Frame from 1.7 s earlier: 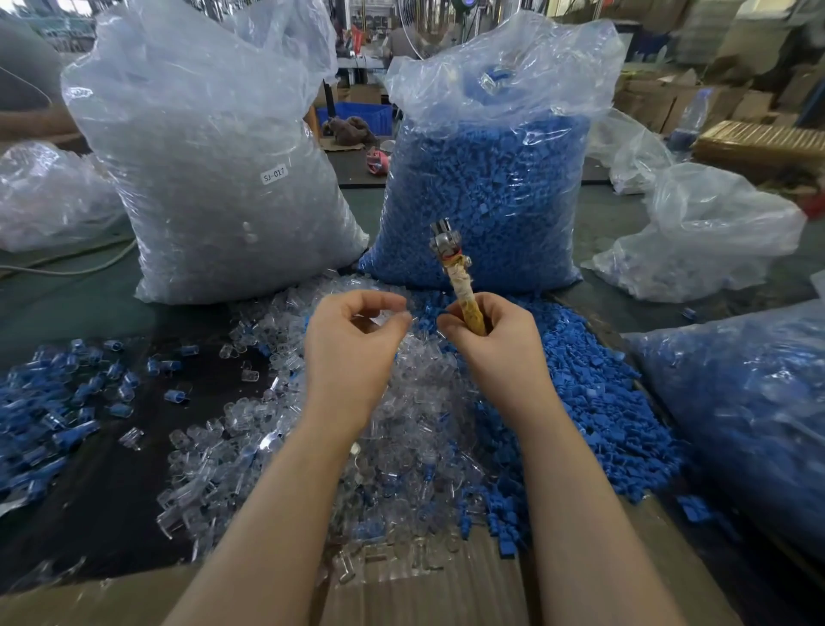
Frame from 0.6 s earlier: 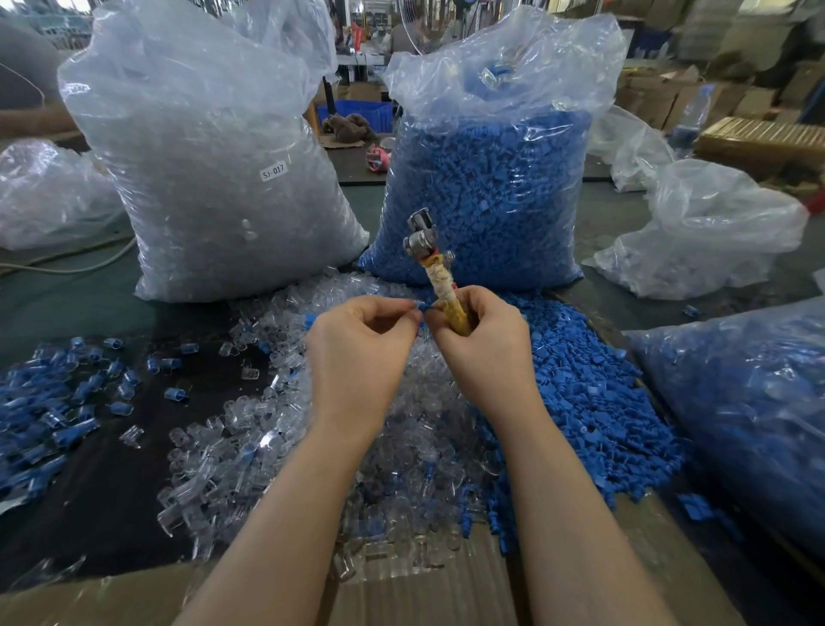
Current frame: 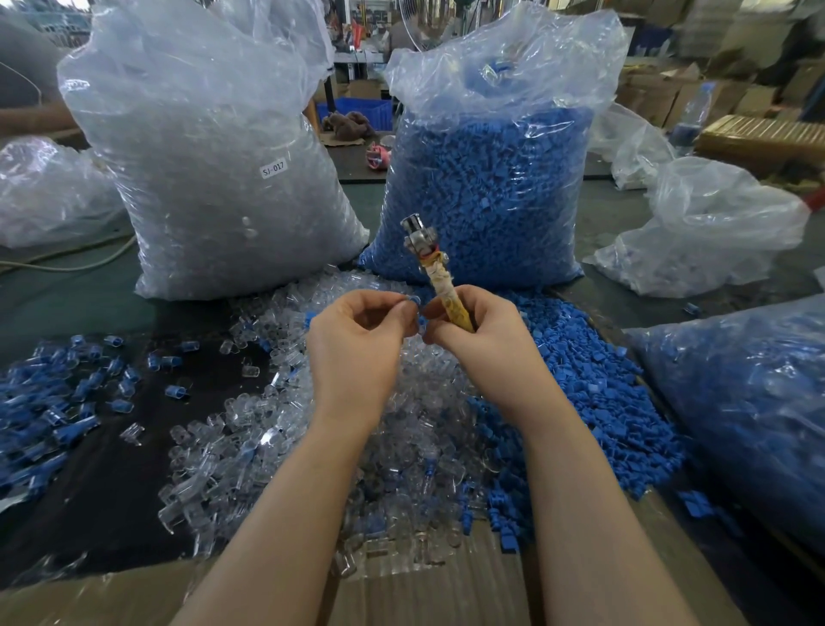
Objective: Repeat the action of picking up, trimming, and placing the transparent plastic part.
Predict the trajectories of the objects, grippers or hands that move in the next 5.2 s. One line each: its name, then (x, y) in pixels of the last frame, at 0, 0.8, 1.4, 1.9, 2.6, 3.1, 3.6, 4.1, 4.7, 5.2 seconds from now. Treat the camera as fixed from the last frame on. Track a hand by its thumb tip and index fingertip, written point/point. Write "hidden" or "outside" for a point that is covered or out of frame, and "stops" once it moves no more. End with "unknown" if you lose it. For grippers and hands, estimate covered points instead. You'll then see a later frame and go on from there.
pliers with yellow taped handle: (438, 275) (435, 312) (434, 316) (430, 315) (490, 315) (497, 336) (488, 331) (485, 290) (468, 261) (458, 261)
small transparent plastic part: (411, 301) (391, 285) (389, 284) (383, 283) hidden hidden hidden hidden hidden hidden
small blue plastic insert: (416, 299) (393, 280) (391, 280) (386, 279) hidden hidden hidden hidden hidden hidden
small transparent plastic part: hidden hidden hidden hidden hidden hidden (310, 322) (388, 296) (418, 308) (417, 302)
left hand: (407, 303)/(408, 300) (385, 288)/(387, 285) (386, 288)/(386, 286) (378, 287)/(380, 284) (174, 373)/(176, 367) (259, 377)/(264, 357) (321, 323)/(314, 308) (394, 301)/(389, 299) (409, 309)/(411, 308) (418, 304)/(416, 302)
right hand: (427, 325)/(423, 314) (442, 367)/(434, 348) (450, 372)/(439, 351) (445, 367)/(437, 351) (501, 338)/(502, 328) (514, 364)/(527, 359) (509, 365)/(516, 355) (478, 319)/(482, 329) (438, 295)/(445, 304) (430, 294)/(439, 303)

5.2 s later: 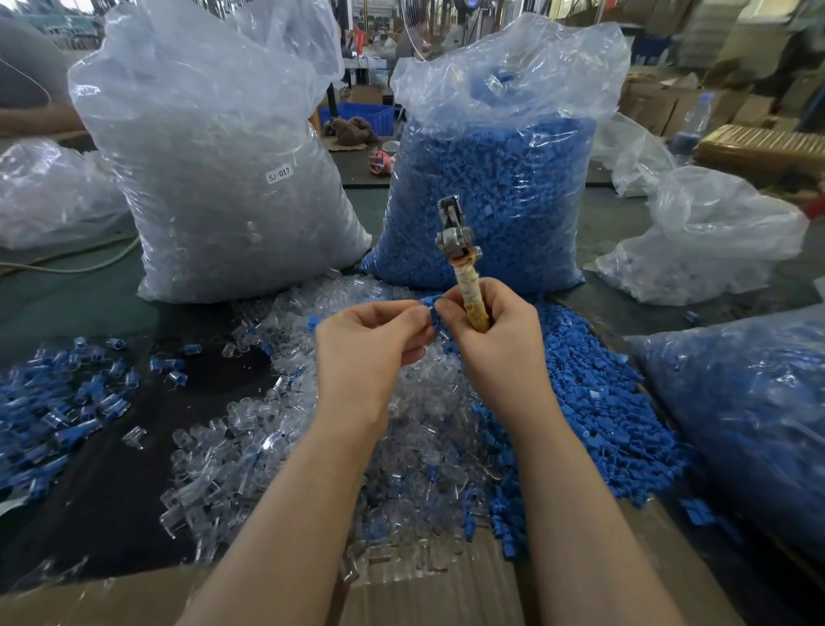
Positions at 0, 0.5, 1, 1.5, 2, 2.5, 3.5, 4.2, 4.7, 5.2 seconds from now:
pliers with yellow taped handle: (465, 268) (452, 272) (452, 301) (445, 319) (443, 320) (458, 315) (492, 332) (490, 340) (491, 320) (497, 291)
small transparent plastic part: (424, 308) (419, 305) (406, 299) (399, 292) (396, 290) (313, 290) hidden hidden hidden hidden
small blue plastic insert: (432, 301) (426, 301) (410, 295) (402, 288) (399, 287) hidden hidden hidden hidden hidden
small transparent plastic part: hidden hidden hidden hidden hidden hidden hidden (300, 361) (368, 322) (405, 320)
left hand: (425, 311)/(423, 309) (419, 310)/(423, 303) (405, 303)/(403, 301) (395, 296)/(395, 296) (393, 295)/(393, 293) (311, 293)/(307, 287) (246, 374)/(245, 342) (300, 374)/(304, 350) (372, 337)/(378, 306) (411, 328)/(403, 312)
right hand: (437, 301)/(447, 310) (432, 306)/(433, 313) (441, 346)/(439, 341) (439, 367)/(439, 355) (460, 368)/(444, 364) (464, 355)/(459, 353) (506, 365)/(519, 357) (511, 374)/(518, 376) (492, 346)/(510, 351) (480, 324)/(484, 325)

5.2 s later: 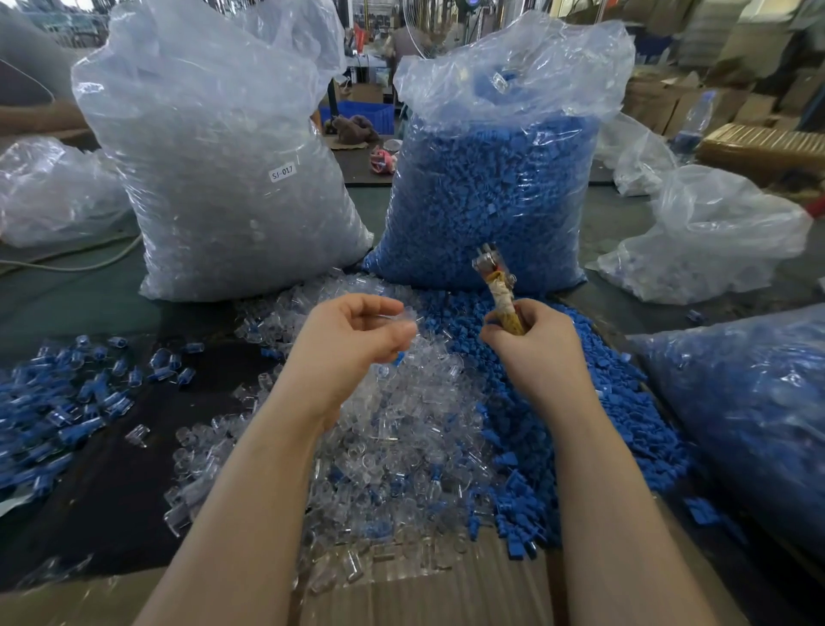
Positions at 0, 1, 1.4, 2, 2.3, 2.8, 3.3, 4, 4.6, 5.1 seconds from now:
pliers with yellow taped handle: (499, 290) (488, 268) (473, 271) (462, 274) (453, 300) (452, 319) (450, 318) (483, 309) (492, 311) (494, 342)
small transparent plastic part: (407, 319) (427, 310) (429, 305) (429, 303) (418, 299) (410, 290) (409, 290) hidden hidden hidden
small blue plastic insert: hidden (440, 305) (437, 300) (434, 300) (421, 295) (411, 285) (411, 285) hidden hidden hidden
left hand: (414, 327)/(405, 312) (428, 313)/(424, 313) (431, 307)/(430, 305) (435, 305)/(431, 303) (416, 303)/(415, 301) (403, 294)/(406, 294) (403, 296)/(406, 292) (183, 360)/(190, 361) (200, 373)/(185, 360) (317, 368)/(316, 369)
right hand: (483, 324)/(487, 324) (447, 300)/(455, 310) (445, 303)/(454, 311) (443, 313)/(436, 307) (443, 339)/(436, 335) (450, 362)/(438, 352) (463, 364)/(447, 363) (483, 345)/(484, 343) (495, 343)/(498, 345) (511, 373)/(521, 376)

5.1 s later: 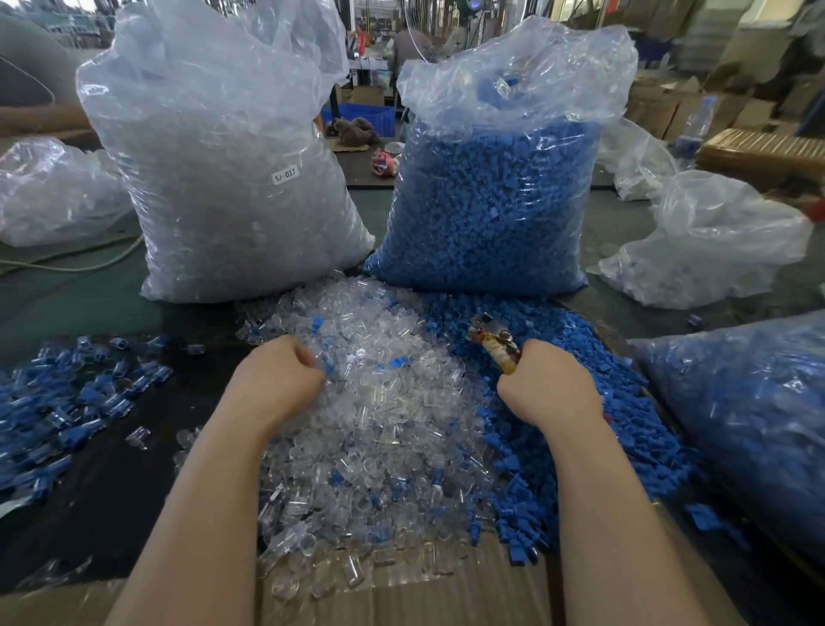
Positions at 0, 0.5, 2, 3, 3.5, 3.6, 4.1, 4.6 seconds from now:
pliers with yellow taped handle: (496, 346) (494, 347) (446, 313) (454, 283) (450, 284) (450, 286) (446, 320) (440, 321)
small transparent plastic part: hidden (383, 348) (433, 325) (424, 311) (426, 309) (424, 308) (401, 294) (398, 292)
small blue plastic insert: hidden hidden hidden (431, 309) (431, 305) (429, 306) (404, 290) (400, 286)
left hand: (319, 370)/(318, 372) (375, 359)/(391, 333) (442, 325)/(447, 319) (423, 315)/(422, 302) (429, 311)/(429, 300) (424, 309)/(423, 300) (396, 297)/(398, 290) (393, 296)/(393, 289)
right hand: (512, 377)/(522, 379) (508, 378)/(518, 379) (438, 345)/(458, 355) (436, 313)/(457, 326) (435, 320)/(440, 328) (434, 324)/(436, 326) (441, 367)/(437, 355) (435, 368)/(429, 361)

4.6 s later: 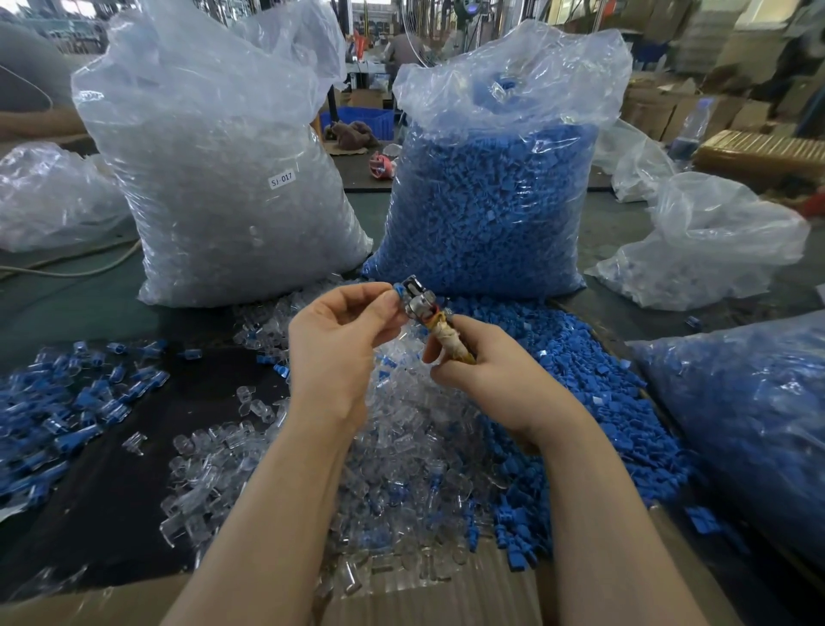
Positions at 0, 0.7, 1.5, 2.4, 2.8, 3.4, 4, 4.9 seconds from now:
pliers with yellow taped handle: (440, 323) (436, 322) (499, 336) (492, 352) (491, 348) (492, 297) (473, 279) (451, 281)
small transparent plastic part: hidden hidden hidden (386, 325) (411, 328) (426, 328) (423, 320) (430, 312)
left hand: (393, 298)/(393, 290) (394, 298)/(394, 291) (216, 365)/(203, 357) (381, 319)/(390, 341) (413, 343)/(411, 331) (424, 341)/(423, 320) (423, 322)/(421, 315) (433, 314)/(429, 319)
right hand: (435, 369)/(429, 362) (438, 364)/(434, 363) (503, 367)/(513, 368) (505, 379)/(515, 379) (499, 376)/(515, 382) (480, 325)/(480, 329) (445, 323)/(449, 308) (438, 320)/(445, 303)

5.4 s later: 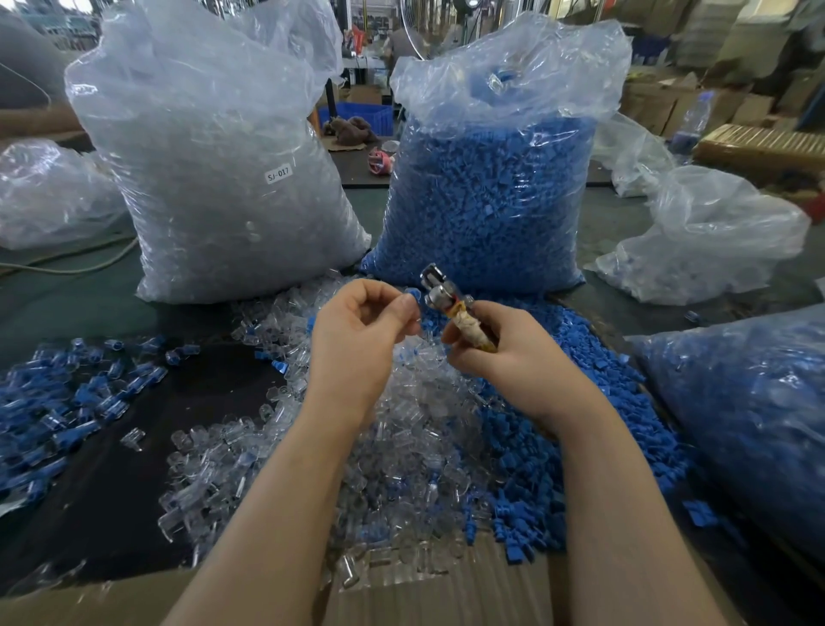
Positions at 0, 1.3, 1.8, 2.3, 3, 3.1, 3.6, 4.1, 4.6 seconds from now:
pliers with yellow taped handle: (458, 310) (460, 298) (449, 289) (463, 305) (452, 289) (448, 291) (456, 309) (449, 324) (446, 325)
small transparent plastic part: (411, 297) (406, 303) (422, 313) (414, 303) (420, 313) (420, 316) (411, 303) stops
small blue plastic insert: (415, 293) (410, 299) (427, 311) (418, 301) (425, 311) (425, 313) (414, 301) (412, 297) (409, 296)
left hand: (408, 300)/(409, 305) (403, 305)/(403, 310) (420, 315)/(417, 320) (409, 305)/(410, 313) (417, 310)/(414, 320) (417, 313)/(416, 321) (406, 304)/(407, 312) (402, 301)/(406, 307) (400, 302)/(403, 307)
right hand: (452, 353)/(447, 344) (441, 333)/(446, 334) (430, 315)/(437, 314) (447, 347)/(446, 339) (429, 317)/(438, 320) (428, 320)/(435, 318) (441, 349)/(439, 341) (438, 368)/(438, 358) (456, 367)/(438, 366)

